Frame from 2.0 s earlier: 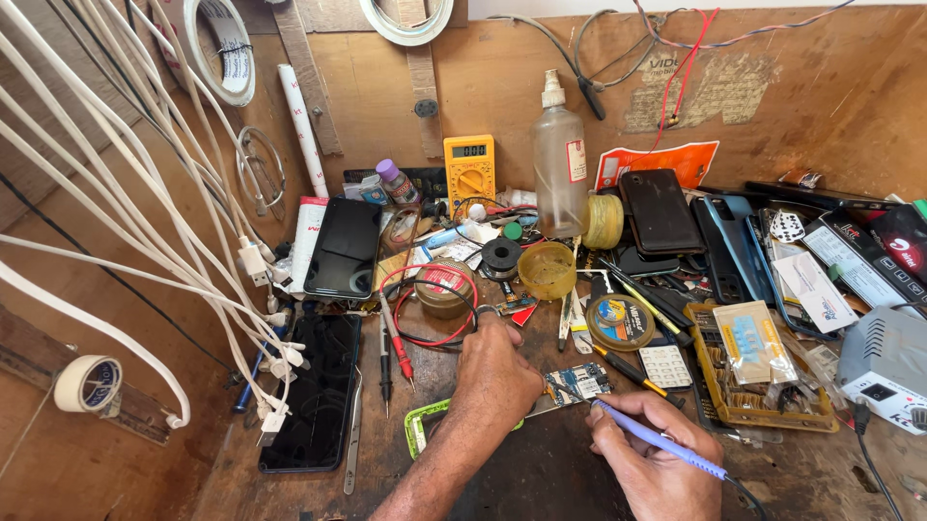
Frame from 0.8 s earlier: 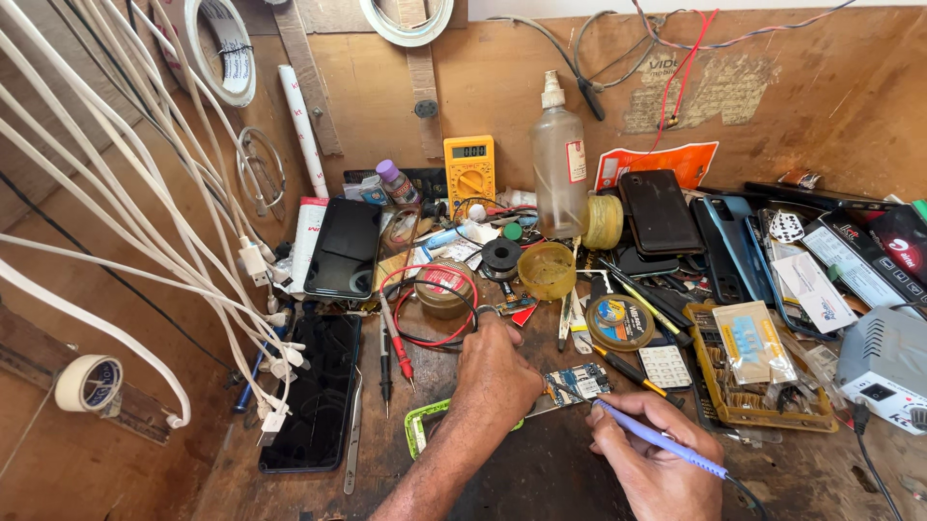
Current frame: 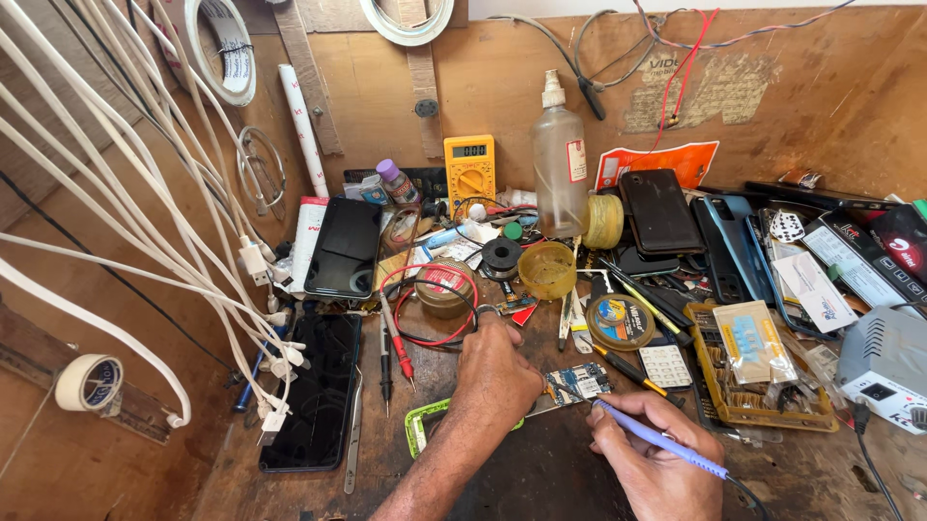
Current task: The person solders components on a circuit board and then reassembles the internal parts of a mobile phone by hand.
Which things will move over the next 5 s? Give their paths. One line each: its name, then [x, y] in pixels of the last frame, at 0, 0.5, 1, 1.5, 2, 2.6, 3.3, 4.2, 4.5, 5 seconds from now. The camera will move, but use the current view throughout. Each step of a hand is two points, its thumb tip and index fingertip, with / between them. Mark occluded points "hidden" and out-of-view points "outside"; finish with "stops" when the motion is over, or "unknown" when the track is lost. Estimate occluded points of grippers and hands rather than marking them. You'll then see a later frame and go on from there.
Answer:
blue-handled soldering iron: [655, 437] [655, 439] [664, 437] [665, 437] [665, 437] [659, 441] [659, 439] [647, 419] [595, 389] [583, 385]
phone circuit board: [566, 388] [566, 388] [566, 388] [566, 388] [566, 388] [566, 388] [566, 388] [555, 389] [538, 394] [535, 395]
left hand: [522, 368]/[511, 338] [521, 368]/[512, 338] [524, 370]/[511, 340] [529, 372]/[510, 340] [530, 371]/[510, 340] [530, 374]/[510, 343] [534, 375]/[511, 348] [528, 400]/[512, 361] stops
right hand: [597, 419]/[601, 405] [598, 420]/[600, 404] [608, 411]/[608, 395] [609, 409]/[610, 391] [607, 409]/[610, 389] [602, 416]/[604, 402] [601, 413]/[605, 400] [601, 383]/[592, 357] [551, 383]/[551, 340] [545, 382]/[548, 344]

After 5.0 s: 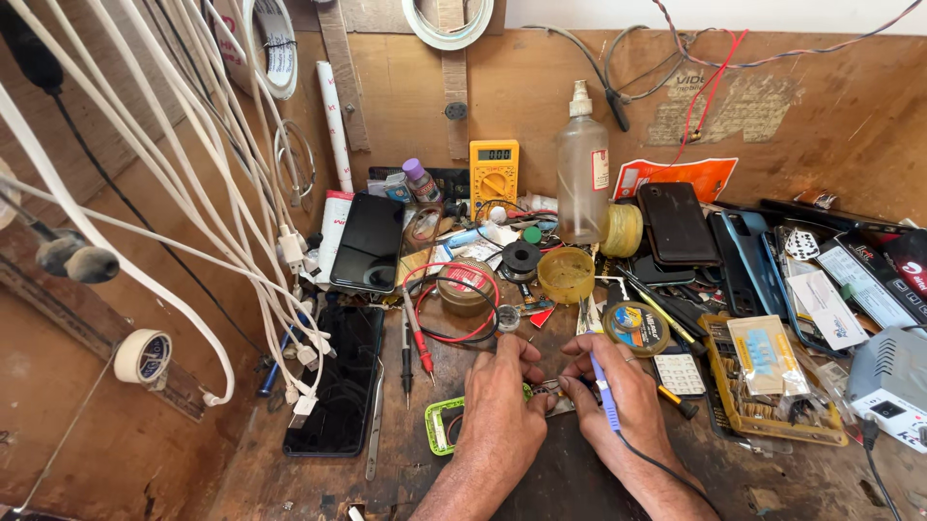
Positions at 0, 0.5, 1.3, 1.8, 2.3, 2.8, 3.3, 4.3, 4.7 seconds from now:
blue-handled soldering iron: [604, 389] [603, 379] [613, 382] [622, 385] [679, 422] [678, 440] stops
phone circuit board: [556, 397] [559, 396] [568, 395] [573, 393] [584, 388] stops
green phone casing: [453, 423] [451, 426] [454, 422] [492, 418] stops
left hand: [544, 403]/[531, 360] [548, 403]/[533, 361] [542, 380]/[541, 340] [549, 379]/[535, 343] [547, 374]/[530, 341] [549, 377]/[530, 343] [547, 376]/[548, 379] stops
right hand: [566, 384]/[570, 348] [582, 373]/[582, 347] [579, 373]/[591, 349] [586, 360]/[597, 344] [648, 382]/[644, 354] [631, 411]/[627, 397] stops

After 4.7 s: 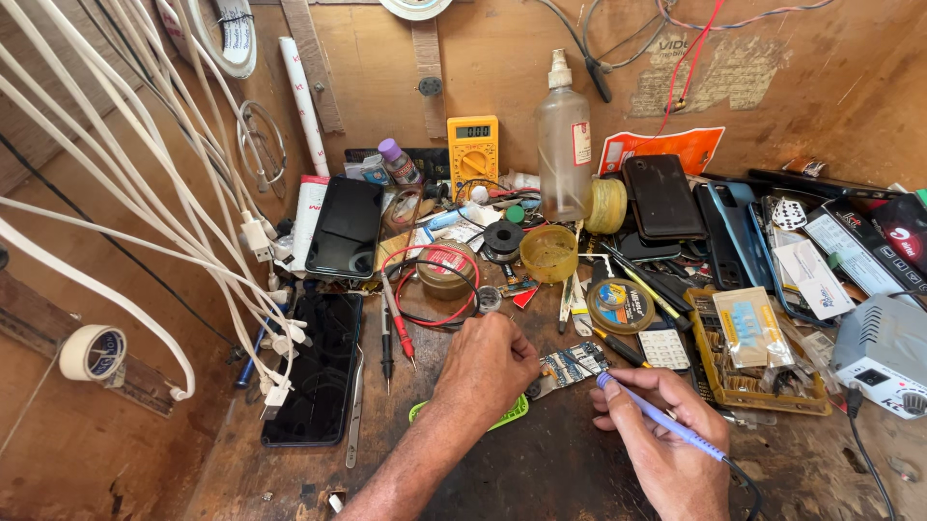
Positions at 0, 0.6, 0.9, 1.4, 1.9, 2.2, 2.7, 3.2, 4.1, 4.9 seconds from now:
left hand: [526, 359]/[524, 360] [519, 352]/[520, 348] [526, 357]/[534, 353] [528, 355]/[524, 353] [547, 355]/[542, 354] [554, 360]/[539, 357] [539, 357]/[533, 360] [528, 344]/[526, 336] [554, 414]/[540, 382] [547, 412]/[537, 379]

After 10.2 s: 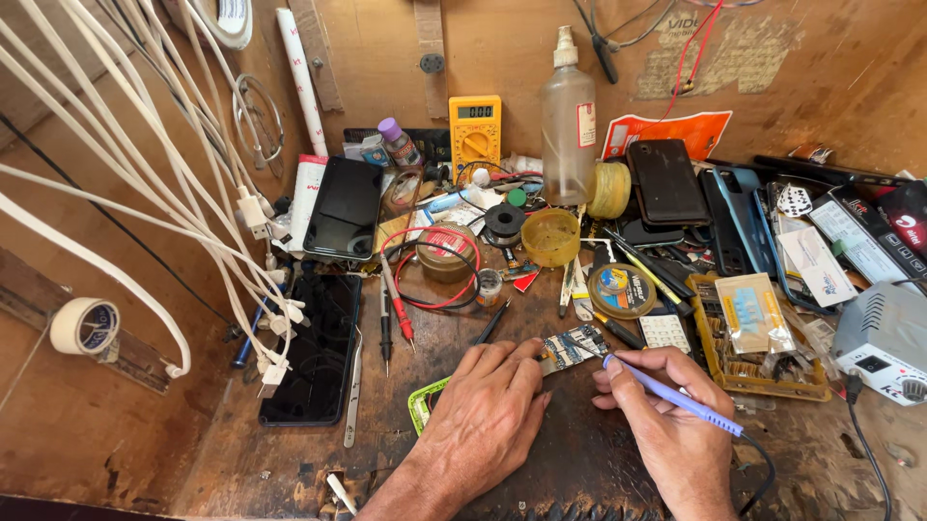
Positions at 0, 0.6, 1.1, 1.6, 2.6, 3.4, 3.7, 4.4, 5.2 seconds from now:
blue-handled soldering iron: [669, 394] [670, 390] [626, 404] stops
green phone casing: [433, 404] [467, 395] [470, 391] [424, 403] [425, 400] [488, 398] [514, 395] [424, 400] [424, 400]
black tweezers: [490, 326] [490, 326] [490, 326] [508, 300] stops
left hand: [543, 401]/[533, 377] [526, 394]/[510, 351] [521, 399]/[513, 338] [526, 349]/[521, 346] [524, 347]/[521, 349] [525, 353]/[515, 352] [517, 357]/[517, 353] [515, 353]/[517, 339] [518, 351]/[520, 347]
right hand: [617, 368]/[616, 357] [620, 360]/[622, 349] [590, 366]/[577, 344] [586, 367]/[576, 348] [574, 372]/[575, 348] stops

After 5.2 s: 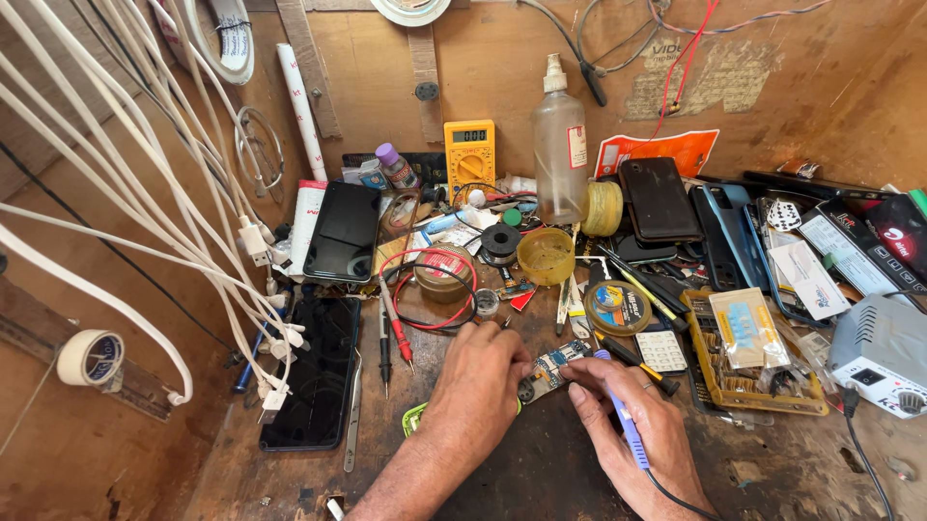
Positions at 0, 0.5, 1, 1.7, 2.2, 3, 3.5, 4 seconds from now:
blue-handled soldering iron: [623, 414] [620, 414] [619, 414] [618, 414] [617, 415] [660, 423] outside outside
black tweezers: [507, 323] [508, 324] [508, 326] hidden hidden hidden [482, 353] [482, 353]
left hand: [517, 369]/[519, 365] [515, 373]/[517, 366] [516, 373]/[519, 367] [501, 378]/[514, 346] [510, 381]/[516, 353] [519, 350]/[508, 333] [795, 404]/[804, 320] [914, 420]/[913, 334]
right hand: [574, 393]/[573, 368] [572, 398]/[575, 369] [573, 395]/[574, 368] [572, 394]/[574, 367] [570, 396]/[572, 369] [625, 372]/[611, 336] outside outside

